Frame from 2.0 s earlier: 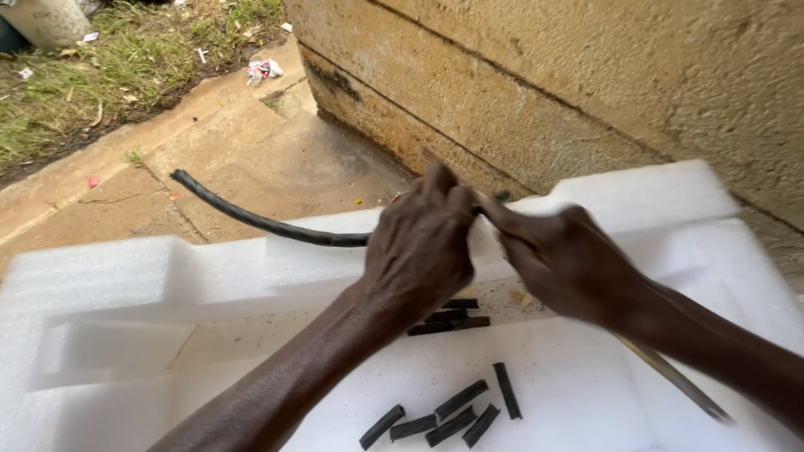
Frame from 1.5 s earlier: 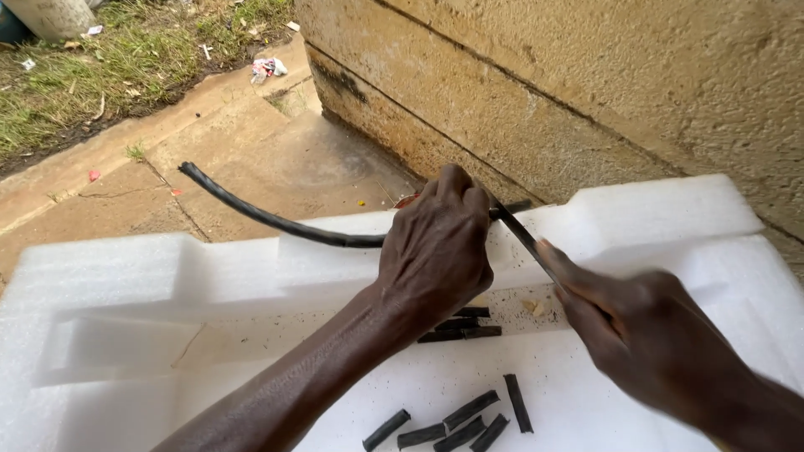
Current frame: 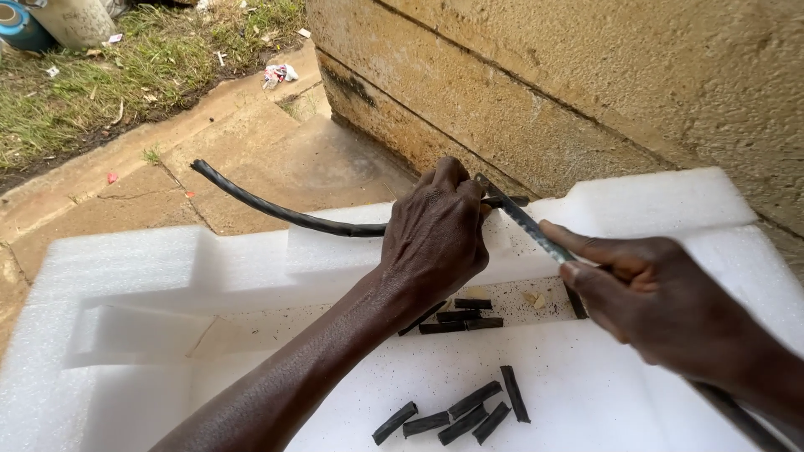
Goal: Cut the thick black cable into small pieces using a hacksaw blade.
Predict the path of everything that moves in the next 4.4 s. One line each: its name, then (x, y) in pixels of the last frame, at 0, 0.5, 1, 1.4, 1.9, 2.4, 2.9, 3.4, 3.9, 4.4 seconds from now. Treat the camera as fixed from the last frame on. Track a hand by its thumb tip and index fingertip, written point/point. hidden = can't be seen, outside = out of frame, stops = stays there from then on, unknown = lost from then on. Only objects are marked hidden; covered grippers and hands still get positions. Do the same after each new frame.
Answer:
long thick black cable: (352, 230) (273, 248) (326, 290) (321, 332) (323, 238) (329, 237) (339, 242) (344, 240) (340, 248) (353, 260)
hacksaw blade: (603, 286) (563, 223) (612, 238) (550, 285) (573, 253) (560, 287) (574, 300) (564, 298) (582, 315) (597, 327)
left hand: (469, 220)/(471, 206) (445, 168)/(439, 179) (477, 277)/(486, 273) (505, 242)/(485, 275) (463, 215)/(462, 213) (448, 241)/(452, 228) (449, 241)/(455, 237) (444, 243)/(460, 230) (456, 226)/(460, 229) (474, 235)/(471, 250)
right hand: (562, 277)/(533, 254) (573, 240)/(523, 208) (561, 213)/(542, 213) (519, 239)/(527, 277) (535, 220)/(517, 166) (554, 293)/(530, 236) (500, 243)/(476, 206) (499, 233)/(478, 207) (513, 254)/(473, 214) (520, 255)/(530, 280)

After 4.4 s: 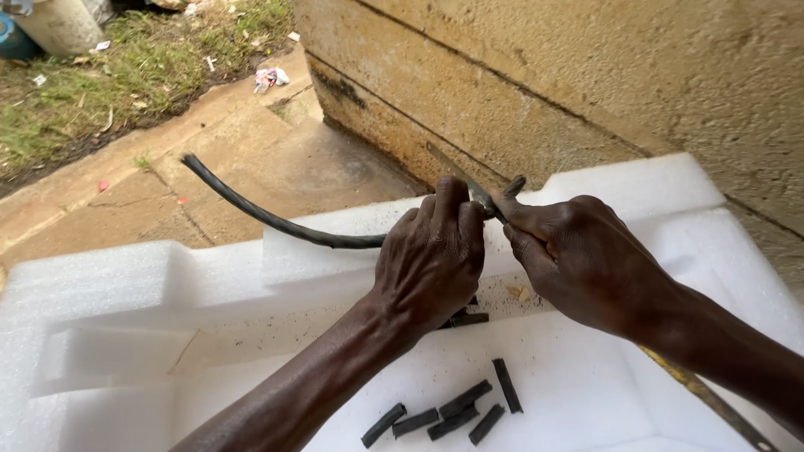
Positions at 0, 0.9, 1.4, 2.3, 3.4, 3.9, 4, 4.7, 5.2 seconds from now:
long thick black cable: (349, 241) (333, 230) (332, 229) (337, 234) (246, 207) (241, 281) (231, 295) (189, 373) (218, 374)
hacksaw blade: (590, 295) (588, 342) (600, 286) (562, 298) (622, 205) (524, 269) (526, 280) (511, 284) (490, 288)
left hand: (468, 212)/(466, 227) (439, 196)/(456, 207) (469, 204)/(462, 200) (474, 206)/(464, 220) (493, 253)/(488, 237) (417, 247)/(425, 242) (426, 248)/(428, 240) (414, 218)/(411, 222) (409, 223)/(407, 228)
right hand: (514, 230)/(524, 253) (599, 359)/(563, 296) (589, 290)/(564, 223) (567, 315)/(545, 251) (568, 191)/(571, 211) (458, 232)/(480, 274) (464, 239)/(484, 281) (465, 257)/(425, 207) (453, 253)/(410, 211)

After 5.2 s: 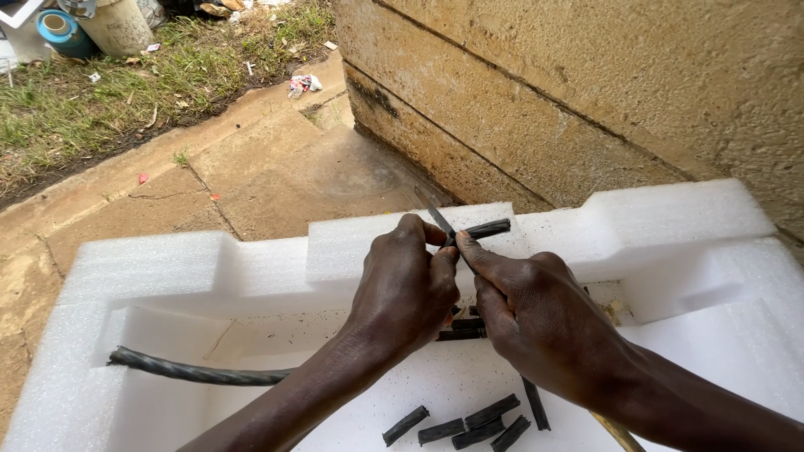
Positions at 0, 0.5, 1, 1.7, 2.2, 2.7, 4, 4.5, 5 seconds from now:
long thick black cable: (258, 378) (280, 356) (267, 334) (241, 347) (248, 347) (252, 350) (270, 348) (320, 264) (345, 275)
hacksaw blade: (528, 320) (522, 321) (516, 321) (566, 289) (548, 308) (552, 305) (516, 269) (625, 253) (630, 272)
short black cable piece: hidden hidden hidden hidden hidden (479, 269) (399, 349) stops
left hand: (449, 248)/(446, 251) (450, 250)/(451, 244) (434, 264)/(446, 258) (445, 253)/(449, 251) (453, 254)/(456, 258) (453, 259)/(475, 268) (456, 282)/(477, 236) (485, 242)/(479, 255) (491, 232)/(482, 232)
right hand: (492, 281)/(451, 236) (476, 264)/(449, 215) (473, 274)/(437, 222) (482, 290)/(491, 253) (500, 249)/(484, 301) (481, 277)/(505, 314) (432, 257)/(436, 272) (547, 213)/(542, 231) (551, 224)/(545, 234)

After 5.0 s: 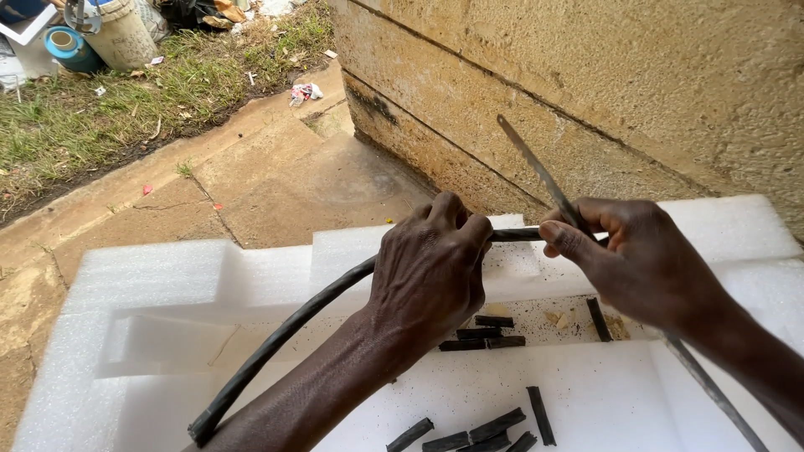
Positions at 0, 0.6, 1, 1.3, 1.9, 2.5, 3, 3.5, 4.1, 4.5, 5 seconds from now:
long thick black cable: (339, 286) (431, 175) (334, 284) (364, 305) (312, 206) (243, 159) (444, 241) (487, 230) (479, 244) (484, 241) (352, 322)
hacksaw blade: (622, 276) (601, 288) (580, 308) (545, 314) (525, 326) (535, 322) (598, 310) (601, 314) (599, 310) (593, 322) (597, 326)
left hand: (482, 240)/(474, 240) (437, 188)/(432, 208) (344, 183)/(355, 220) (366, 187)/(361, 209) (326, 209)/(370, 210) (372, 221)/(391, 193) (450, 257)/(456, 250) (479, 236)/(467, 257) (482, 250)/(477, 248) (484, 250)/(470, 246) (487, 252)/(468, 252)
right hand: (542, 230)/(537, 240) (565, 250)/(563, 272) (539, 257)/(543, 282) (536, 259)/(538, 286) (509, 287)/(506, 303) (525, 277)/(523, 294) (580, 253)/(552, 249) (568, 260)/(530, 230) (560, 261)/(538, 226) (539, 278)/(524, 233) (556, 289)/(514, 228)

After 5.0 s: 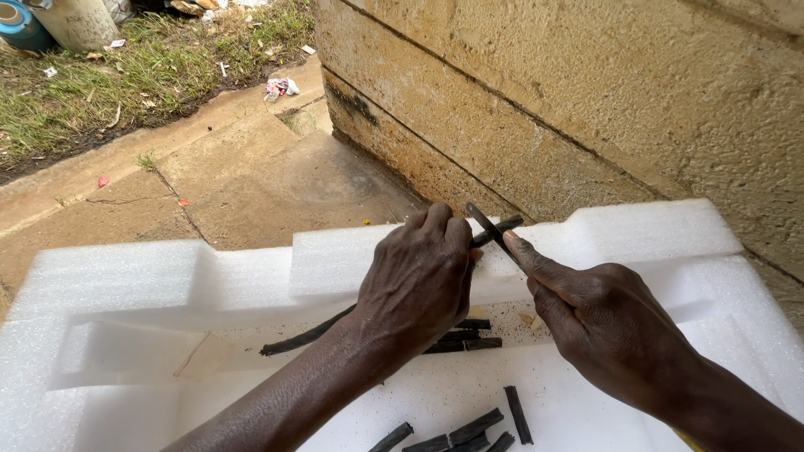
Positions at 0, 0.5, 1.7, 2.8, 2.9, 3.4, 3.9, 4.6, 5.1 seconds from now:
long thick black cable: (339, 319) (472, 230) (477, 236) (475, 239) (474, 236) (475, 239) (468, 232) (478, 243) (318, 313)
hacksaw blade: (578, 324) (594, 330) (592, 356) (577, 337) (582, 345) (583, 338) (578, 321) (591, 343) (583, 325)
left hand: (475, 252)/(457, 251) (468, 240)/(450, 238) (468, 249)/(456, 242) (465, 246)/(456, 243) (465, 242)/(455, 235) (459, 246)/(455, 248) (446, 242)/(451, 233) (467, 251)/(453, 248) (448, 257)/(456, 252)
right hand: (540, 288)/(502, 229) (524, 270)/(488, 219) (538, 297)/(502, 239) (497, 249)/(471, 211) (521, 279)/(485, 225) (499, 254)/(472, 212) (487, 245)/(449, 216) (518, 272)/(483, 225) (490, 244)/(451, 227)

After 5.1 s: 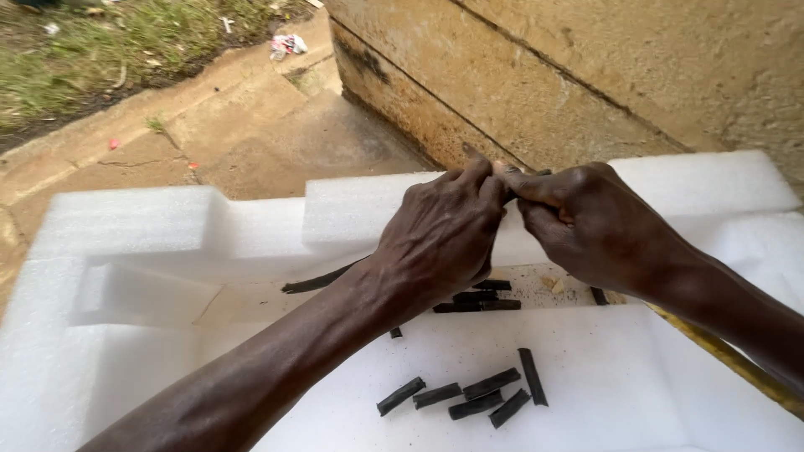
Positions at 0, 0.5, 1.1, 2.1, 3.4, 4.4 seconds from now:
long thick black cable: (339, 272) (335, 278) (506, 181) (520, 194) (501, 168) (511, 195)
hacksaw blade: (628, 289) (640, 310) (642, 316) (635, 312) (647, 330) (623, 291)
left hand: (477, 216)/(486, 210) (487, 226)/(496, 204) (485, 202)/(482, 198) (498, 204)/(497, 196) (492, 178)/(476, 190) (508, 205)/(485, 197)
right hand: (526, 201)/(482, 183) (563, 241)/(527, 189) (575, 254)/(540, 196) (568, 249)/(535, 185) (644, 342)/(605, 272) (587, 255)/(543, 189)

